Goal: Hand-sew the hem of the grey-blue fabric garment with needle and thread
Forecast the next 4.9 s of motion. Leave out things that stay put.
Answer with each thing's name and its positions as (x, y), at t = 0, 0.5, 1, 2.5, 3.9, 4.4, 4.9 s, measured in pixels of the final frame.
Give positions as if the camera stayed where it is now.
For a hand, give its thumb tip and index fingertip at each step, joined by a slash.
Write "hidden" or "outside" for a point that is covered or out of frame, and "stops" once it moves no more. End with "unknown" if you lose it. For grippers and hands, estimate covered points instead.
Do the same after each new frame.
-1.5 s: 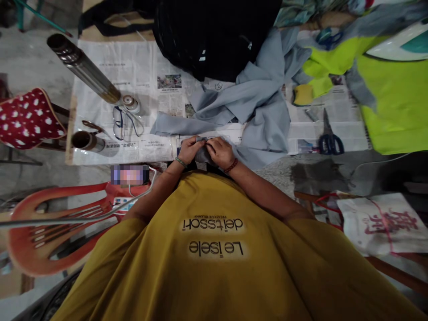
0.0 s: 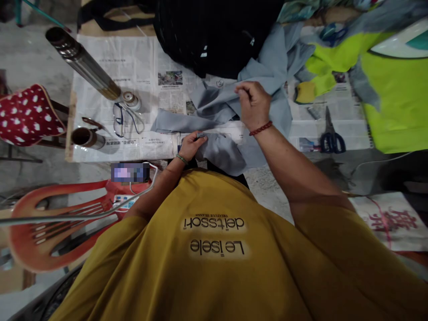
grey-blue fabric garment: (239, 105) (243, 103) (244, 104) (250, 104) stops
sewing needle with thread: (236, 88) (262, 72) (260, 75) (209, 141) (208, 133) (208, 133) (218, 114)
right hand: (235, 91)/(233, 92) (268, 77)/(258, 73) (262, 82)/(253, 77) (209, 144)/(209, 151) (205, 131)/(210, 133) (204, 132)/(209, 131) (218, 107)/(222, 110)

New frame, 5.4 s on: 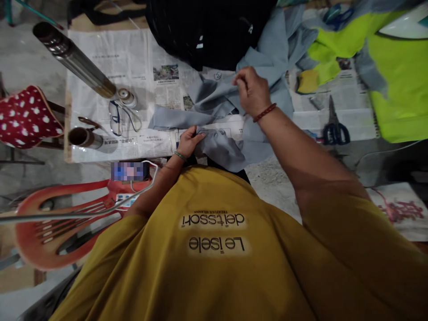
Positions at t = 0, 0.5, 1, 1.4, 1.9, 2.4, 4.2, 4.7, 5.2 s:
sewing needle with thread: (235, 81) (262, 53) (204, 126) (204, 128) (208, 123) (206, 126) hidden hidden hidden
right hand: (233, 84)/(232, 82) (262, 57)/(261, 53) (210, 127)/(204, 129) (212, 129)/(203, 132) (209, 124)/(206, 118) (204, 123)/(208, 126) (202, 129)/(207, 130) unknown

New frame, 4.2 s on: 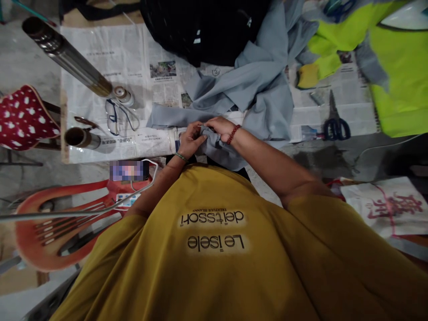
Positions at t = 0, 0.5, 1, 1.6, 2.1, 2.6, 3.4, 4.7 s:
sewing needle with thread: hidden hidden hidden (221, 109) (307, 29) (304, 28) hidden hidden
left hand: (210, 135)/(202, 126) (203, 132)/(198, 128) (205, 135)/(206, 133) (205, 131)/(198, 119) (202, 128)/(200, 128) (204, 134)/(204, 125) (203, 128)/(200, 130) (181, 101)/(175, 102)

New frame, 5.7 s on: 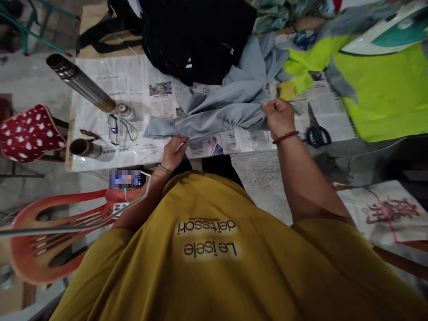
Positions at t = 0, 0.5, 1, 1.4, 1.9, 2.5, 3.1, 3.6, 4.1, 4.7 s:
grey-blue fabric garment: (231, 105) (230, 110) (233, 107) (230, 108) (224, 74) (231, 108) (236, 103) stops
left hand: (188, 144)/(189, 143) (178, 141)/(178, 143) (178, 126)/(174, 131) (192, 126)/(184, 131) (177, 86)/(176, 83) (176, 147)/(178, 144) (187, 142)/(185, 145) (187, 141)/(184, 147) (187, 145)/(185, 149) (181, 129)/(182, 137)
right hand: (260, 102)/(264, 111) (251, 139)/(256, 146) (224, 143)/(226, 126) (232, 129)/(232, 118) (276, 45)/(267, 45) (244, 147)/(238, 144) (184, 151)/(184, 145) (187, 151)/(185, 152) (206, 150)/(200, 149) (213, 154)/(210, 149)

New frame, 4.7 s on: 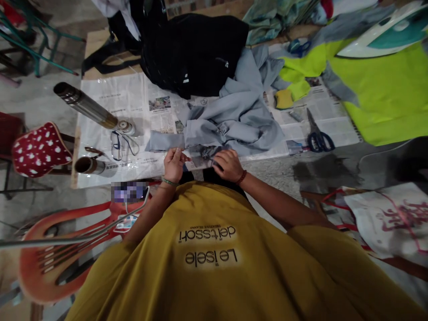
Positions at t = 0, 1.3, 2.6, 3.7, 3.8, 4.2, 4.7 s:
left hand: (180, 144)/(181, 151) (180, 143)/(180, 151) (187, 146)/(185, 154) (184, 146)/(182, 153) (185, 145)/(183, 153) (183, 144)/(183, 152) (175, 155)/(167, 148)
right hand: (213, 165)/(210, 160) (215, 155)/(213, 158) (220, 155)/(222, 160) (214, 156)/(214, 157) (221, 155)/(219, 156) (228, 152)/(223, 152) (228, 152)/(222, 153)

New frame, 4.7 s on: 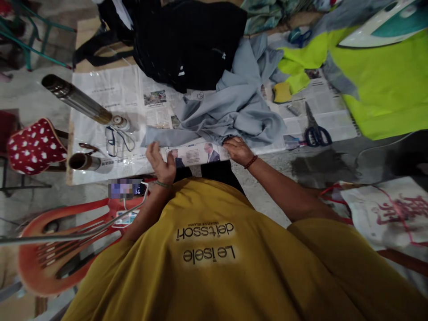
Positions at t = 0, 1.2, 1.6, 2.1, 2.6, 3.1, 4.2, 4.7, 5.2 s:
large dark-blue-handled scissors: (314, 128) (314, 128) (314, 128) (312, 126) (284, 149) (250, 178) (239, 170) (236, 167) (235, 166)
left hand: (171, 150)/(163, 143) (221, 150)/(224, 154) (221, 151)/(226, 148) (220, 149)/(227, 147) (219, 149)/(225, 148) (219, 149)/(222, 150) stops
right hand: (225, 147)/(220, 148) (227, 147)/(221, 146) (236, 152)/(229, 145) (310, 135)/(312, 128) unknown

